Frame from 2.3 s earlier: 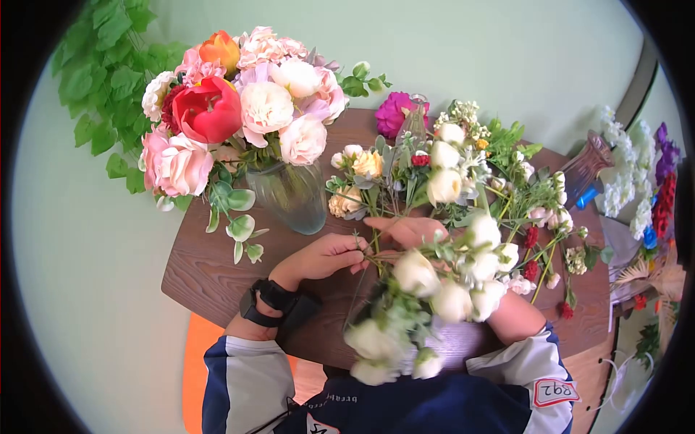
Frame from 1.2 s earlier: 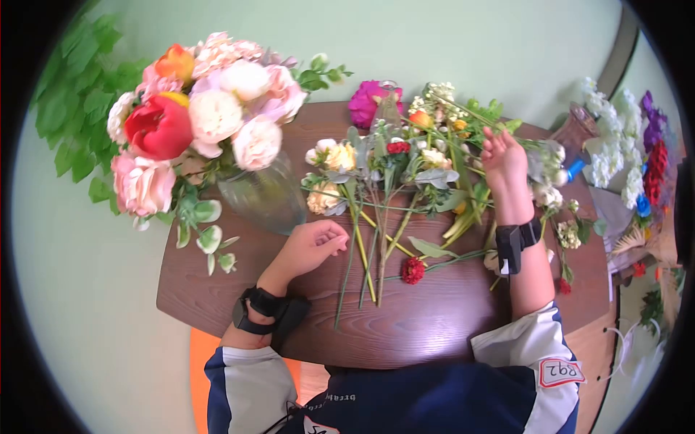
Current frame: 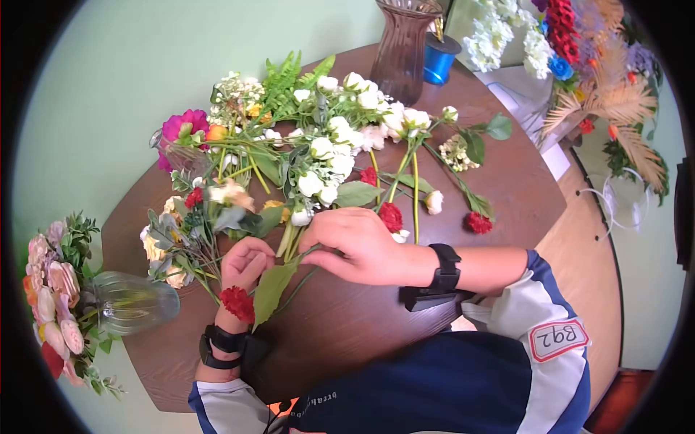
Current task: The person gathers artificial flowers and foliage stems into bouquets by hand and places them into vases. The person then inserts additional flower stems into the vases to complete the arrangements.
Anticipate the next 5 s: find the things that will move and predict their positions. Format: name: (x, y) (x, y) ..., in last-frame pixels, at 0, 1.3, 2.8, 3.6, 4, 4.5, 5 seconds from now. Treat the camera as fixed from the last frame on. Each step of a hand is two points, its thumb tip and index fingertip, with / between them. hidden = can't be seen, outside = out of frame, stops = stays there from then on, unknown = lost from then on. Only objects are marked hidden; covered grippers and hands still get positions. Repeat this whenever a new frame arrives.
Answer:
red carnation with leaves: (237, 304) (193, 212) (211, 294) stops
cream berry sprig: (458, 153) (460, 163) (337, 229) hidden hidden hidden hidden
left hand: (266, 255)/(271, 253) (223, 235)/(253, 253) (272, 273)/(280, 277) unknown
right hand: (311, 259)/(311, 249) (457, 123)/(460, 123) (338, 294)/(303, 299) (345, 213)/(321, 190) unknown

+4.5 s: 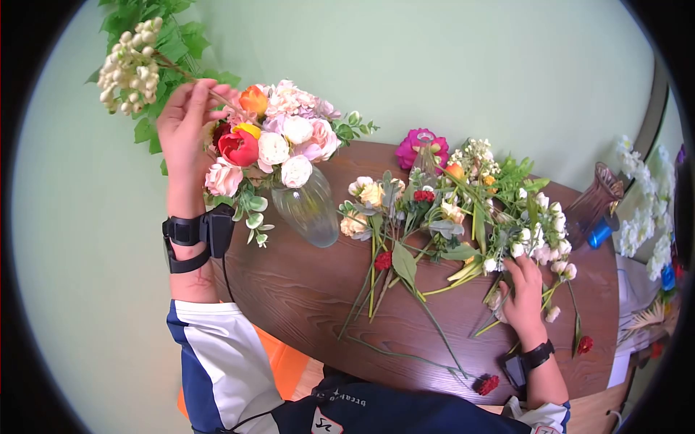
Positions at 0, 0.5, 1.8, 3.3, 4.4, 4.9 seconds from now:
cream berry sprig: (130, 71) (238, 64) (279, 105) (288, 113) (288, 113) (265, 123)
left hand: (196, 83)/(207, 80) (250, 111)/(244, 112) (235, 152)/(248, 125) (247, 109)/(250, 99) (260, 251)/(264, 241) (306, 202)/(297, 178)

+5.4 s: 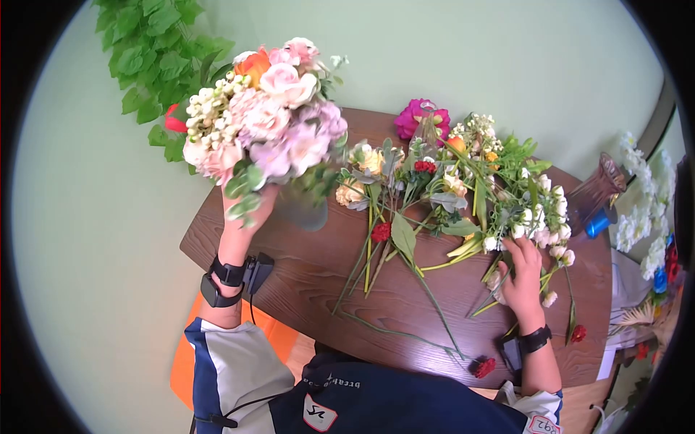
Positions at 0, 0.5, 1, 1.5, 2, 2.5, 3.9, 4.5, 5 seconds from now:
red carnation with leaves: (380, 232) (380, 232) (380, 232) (413, 227) (493, 160) (482, 192) (486, 196) (417, 183) (544, 138)
red carnation stem: (483, 368) (483, 368) (483, 368) (483, 368) (483, 368) (483, 368) (561, 248) (571, 261) (571, 261)
peach flower bunch with gray-green leaves: (393, 179) (393, 179) (393, 179) (393, 179) (404, 169) (406, 173) (408, 187) (423, 215) (532, 191)
yellow carnation stem: hidden hidden hidden hidden hidden hidden hidden (378, 192) (383, 174)
yellow carnation stem: hidden hidden hidden hidden (471, 230) (471, 230) (469, 234) (476, 234) (491, 255)
white bud sprigs with yellow-green stems: hidden hidden hidden hidden hidden hidden hidden (348, 223) (427, 178)
left hand: (278, 180)/(269, 166) (273, 201)/(261, 176) (381, 248)/(362, 233) (418, 241)/(418, 237) (411, 224)/(412, 221) (412, 223)/(404, 236) (427, 257)/(426, 259) (442, 278)/(444, 286) (426, 244)/(425, 258)
right hand: (505, 266)/(509, 242) (510, 262)/(514, 241) (511, 265)/(520, 239) (459, 318)/(468, 304) (536, 251)/(543, 240) (462, 342)/(462, 321) (508, 265)/(507, 252) (457, 298)/(454, 275) (514, 269)/(522, 253)

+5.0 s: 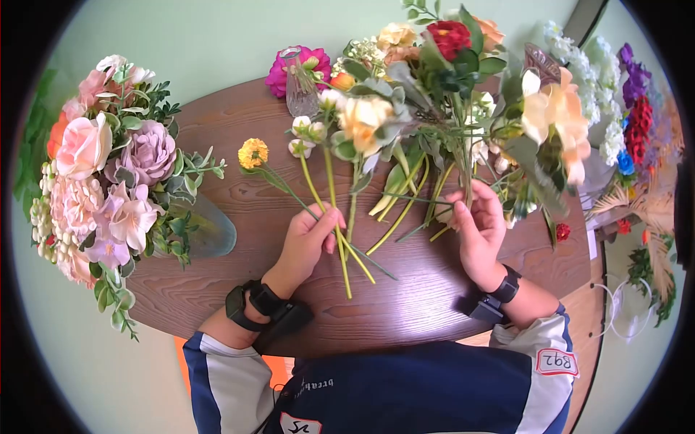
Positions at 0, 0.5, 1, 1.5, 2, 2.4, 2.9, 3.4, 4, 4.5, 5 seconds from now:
red carnation with leaves: (447, 39) (339, 114) (444, 48) hidden hidden hidden (456, 155) (464, 160) (464, 163) (473, 142) hidden
peach flower bunch with gray-green leaves: (451, 103) (360, 166) (442, 116) (374, 143) (384, 137) (397, 131) (375, 138) (382, 137) (385, 137) (389, 125) (469, 118)
yellow carnation stem: (253, 154) (271, 148) (256, 153) (259, 152) (260, 151) (263, 148) (259, 155) stops
yellow carnation stem: (423, 198) (449, 213) (518, 186) (457, 197) (460, 199) (462, 199) (466, 200) (468, 205) (467, 204) (477, 200) (509, 230)
white bud sprigs with yellow-green stems: (306, 137) (299, 135) (292, 132) (289, 132) (289, 133) (294, 126) (289, 130) (287, 131) (291, 132) (289, 137) (295, 140)
left hand: (337, 214)/(343, 229) (334, 207)/(335, 212) (323, 200)/(325, 202) (325, 207)/(331, 211) (326, 206)/(330, 209) (328, 207)/(332, 210) (332, 203)/(335, 206) (334, 205)/(337, 208) (334, 212)/(336, 211) (330, 211)/(331, 217) (312, 194)/(328, 206)
right hand: (458, 206)/(461, 184) (408, 252)/(399, 242) (458, 213)/(460, 204) (411, 243)/(417, 228) (417, 239)/(419, 225) (432, 231)/(435, 222) (416, 234)/(423, 224) (413, 240)/(418, 226) (413, 240)/(418, 227) (426, 233)/(430, 225) (450, 229)/(458, 222)

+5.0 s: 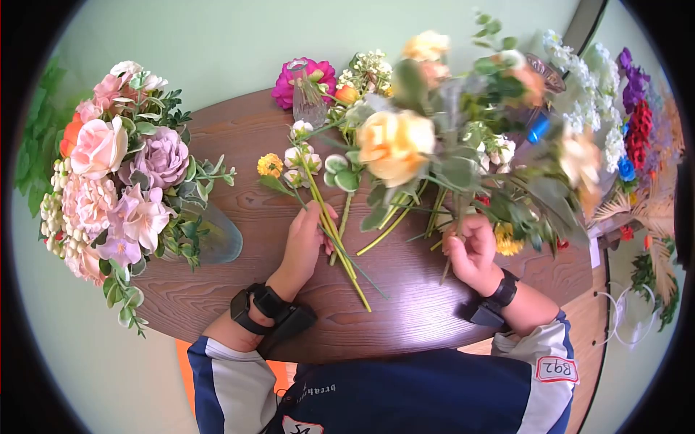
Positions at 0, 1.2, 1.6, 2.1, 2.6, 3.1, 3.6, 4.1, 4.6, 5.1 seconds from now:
red carnation with leaves: hidden hidden (565, 274) (453, 255) (451, 241) (453, 206) (420, 163) (418, 164) (438, 193) (442, 200)
peach flower bunch with gray-green leaves: (467, 130) (471, 151) (457, 170) (365, 203) (373, 177) (372, 162) (328, 138) (328, 137) (349, 149) (355, 155)
yellow carnation stem: (269, 165) (281, 153) (251, 146) stops
yellow carnation stem: (507, 239) (516, 261) (506, 288) (458, 293) (468, 261) (468, 228) (522, 196) (543, 173) (490, 191) (490, 191)
white bud sprigs with yellow-green stems: (301, 152) (252, 171) stops
left hand: (316, 203)/(332, 215) (303, 193)/(302, 204) (303, 202)/(276, 179) (359, 283)/(363, 238) (376, 263)/(378, 227) (368, 250)/(372, 215) (339, 217)/(332, 182) (338, 217)/(331, 182) (351, 233)/(353, 196) (355, 241)/(358, 201)
right hand: (450, 238)/(458, 231) (461, 265)/(458, 249) (446, 281)/(441, 258) (400, 298)/(398, 282) (403, 284)/(398, 254) (410, 266)/(417, 218) (471, 221)/(503, 177) (498, 190)/(543, 162) (459, 203)/(461, 162) (443, 248)/(433, 233)

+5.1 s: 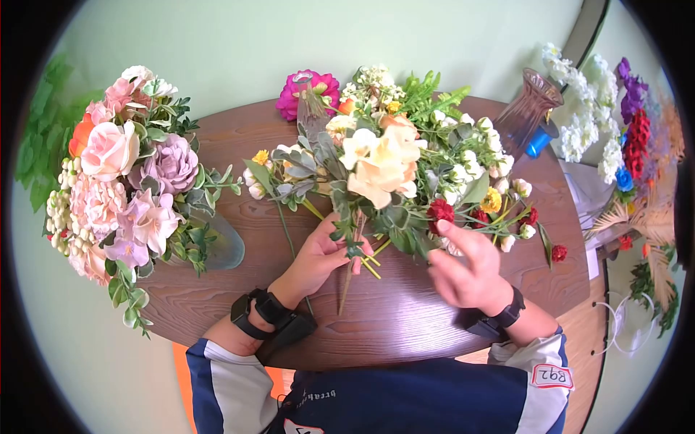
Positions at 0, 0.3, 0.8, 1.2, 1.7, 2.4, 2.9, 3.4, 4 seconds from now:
red carnation with leaves: (440, 213) (436, 218) hidden hidden hidden hidden (505, 211) (515, 229) (536, 229)
peach flower bunch with gray-green leaves: (356, 168) (369, 173) (355, 170) (327, 158) (320, 154) (319, 156) (336, 164) (350, 169) (329, 184)
left hand: (355, 252)/(358, 213) (358, 254)/(362, 228) (354, 247)/(351, 223) (346, 233)/(345, 216) (335, 224)/(334, 210) (333, 224)/(331, 204) (348, 235)/(349, 208) (343, 236)/(341, 218) (335, 236)/(339, 236)
right hand: (440, 260)/(430, 245) (411, 274)/(398, 245) (430, 266)/(412, 257) (481, 239)/(480, 233) (529, 200)/(533, 195) (479, 213)/(481, 202) (389, 237)/(393, 199) (403, 246)/(390, 227) (409, 246)/(393, 225)

